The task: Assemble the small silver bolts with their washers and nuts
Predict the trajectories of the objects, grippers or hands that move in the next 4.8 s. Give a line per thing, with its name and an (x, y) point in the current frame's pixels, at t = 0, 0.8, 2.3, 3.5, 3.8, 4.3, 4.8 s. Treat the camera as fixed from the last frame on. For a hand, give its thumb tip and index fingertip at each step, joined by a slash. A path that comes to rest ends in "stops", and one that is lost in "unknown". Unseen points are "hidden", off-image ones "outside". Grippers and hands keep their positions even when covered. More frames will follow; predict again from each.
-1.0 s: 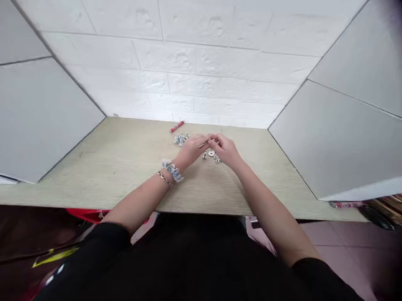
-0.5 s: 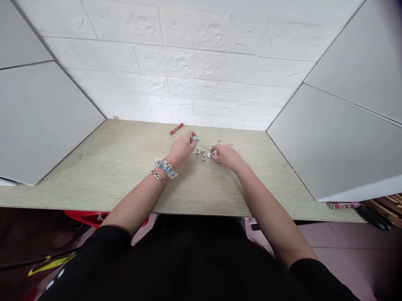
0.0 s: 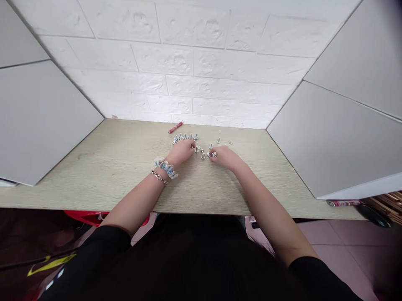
left hand: (191, 149)/(195, 150) (185, 142)/(190, 141) (205, 143)/(209, 142) (210, 144)/(213, 139) stops
right hand: (213, 157)/(210, 157) (211, 155)/(208, 155) (206, 143)/(209, 152) (210, 136)/(210, 147) (210, 137)/(212, 148) (210, 141)/(210, 145) (211, 135)/(212, 148)

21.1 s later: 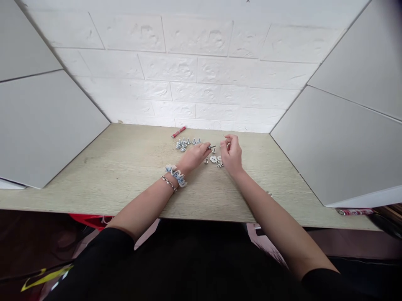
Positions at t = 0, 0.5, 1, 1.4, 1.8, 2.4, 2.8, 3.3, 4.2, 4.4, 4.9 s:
flat silver washer: hidden hidden hidden hidden hidden hidden hidden hidden (208, 191) (208, 191) (213, 166)
left hand: (211, 152)/(210, 148) (210, 151)/(209, 146) (210, 152)/(210, 148) (212, 152)/(214, 145) (214, 152)/(216, 149) (214, 153)/(214, 151) (213, 153)/(211, 152) (210, 150)/(208, 150) (213, 154)/(213, 154) (210, 150)/(210, 154) (192, 137)/(194, 141)
right hand: (219, 143)/(221, 139) (285, 186)/(285, 173) (247, 166)/(250, 158) (212, 140)/(210, 145) (211, 149)/(208, 149) (212, 150)/(210, 148) (216, 149)/(215, 147) (218, 156)/(216, 152) (218, 151)/(220, 154) (206, 178)/(218, 176) (213, 164)/(221, 171)

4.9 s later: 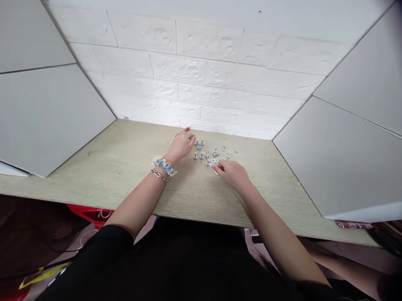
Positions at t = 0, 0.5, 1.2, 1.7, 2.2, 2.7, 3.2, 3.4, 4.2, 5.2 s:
small silver bolt: hidden hidden (194, 144) (216, 157) stops
right hand: (214, 166)/(222, 173) (212, 169)/(220, 175) (211, 169)/(215, 173) (215, 160)/(221, 166) (221, 156)/(222, 163) (218, 159)/(216, 155) (219, 157)/(215, 156) (218, 158)/(214, 157) (220, 155)/(218, 163) (219, 157)/(215, 158)

